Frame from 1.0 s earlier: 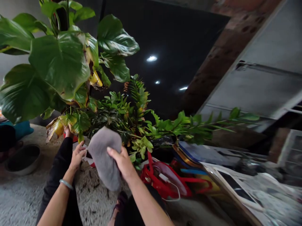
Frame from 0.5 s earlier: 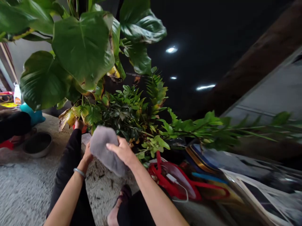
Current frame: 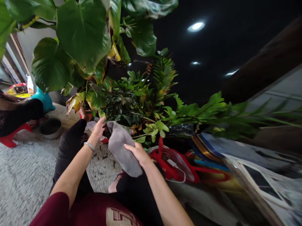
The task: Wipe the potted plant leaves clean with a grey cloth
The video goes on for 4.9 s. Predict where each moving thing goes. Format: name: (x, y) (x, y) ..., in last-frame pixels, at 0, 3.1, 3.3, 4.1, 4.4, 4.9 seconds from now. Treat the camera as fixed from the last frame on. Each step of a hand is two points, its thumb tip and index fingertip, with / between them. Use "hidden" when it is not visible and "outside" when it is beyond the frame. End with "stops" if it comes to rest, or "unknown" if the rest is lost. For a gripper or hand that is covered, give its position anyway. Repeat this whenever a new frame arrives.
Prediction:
grey cloth: (124, 148) (107, 106) (110, 127) (117, 122) (111, 124) (130, 114)
right hand: (124, 144)/(123, 143) (109, 110)/(110, 108) (111, 124)/(110, 124) (118, 119)/(116, 117) (114, 122)/(112, 121) (132, 114)/(131, 114)

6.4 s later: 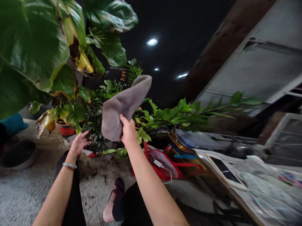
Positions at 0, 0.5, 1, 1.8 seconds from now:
grey cloth: (122, 107) (96, 124) (85, 131) (89, 165)
left hand: (82, 132)/(89, 132) (83, 133)/(88, 134) (79, 133)/(84, 132) (85, 138)/(85, 133)
right hand: (120, 114)/(120, 113) (100, 126)/(98, 122) (90, 130)/(86, 126) (86, 164)/(87, 157)

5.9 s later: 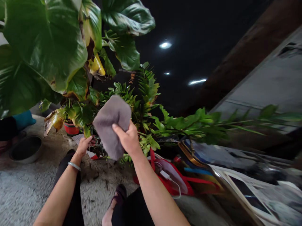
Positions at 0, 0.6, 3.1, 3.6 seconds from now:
grey cloth: (112, 124) (141, 119) (103, 153) (119, 144)
right hand: (112, 125)/(114, 117) (139, 120)/(139, 118) (107, 147)/(104, 147) (121, 141)/(120, 140)

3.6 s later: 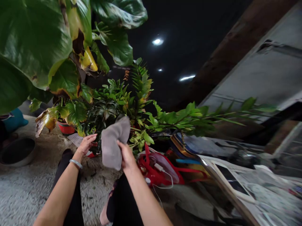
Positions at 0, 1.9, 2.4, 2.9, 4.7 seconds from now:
grey cloth: (114, 142) (170, 209) (155, 205) (158, 175) (115, 115)
left hand: (97, 138)/(97, 136) (144, 145)/(143, 144) (137, 147)/(133, 143) (134, 147)/(132, 143) (117, 120)/(107, 111)
right hand: (116, 139)/(115, 138) (176, 197)/(171, 190) (160, 191)/(153, 184) (159, 170)/(150, 166) unknown

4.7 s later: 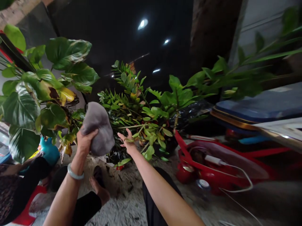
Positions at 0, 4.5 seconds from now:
grey cloth: (98, 129) (92, 168)
left hand: (98, 133)/(92, 128) (89, 158)/(89, 157)

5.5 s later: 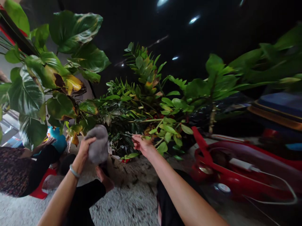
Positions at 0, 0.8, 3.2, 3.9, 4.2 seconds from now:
grey cloth: (97, 144) (104, 154) (121, 127) (117, 142) (102, 145)
left hand: (97, 138)/(95, 135) (98, 146)/(98, 138) (115, 124)/(114, 119) (115, 139)/(112, 134) (94, 137)/(91, 130)

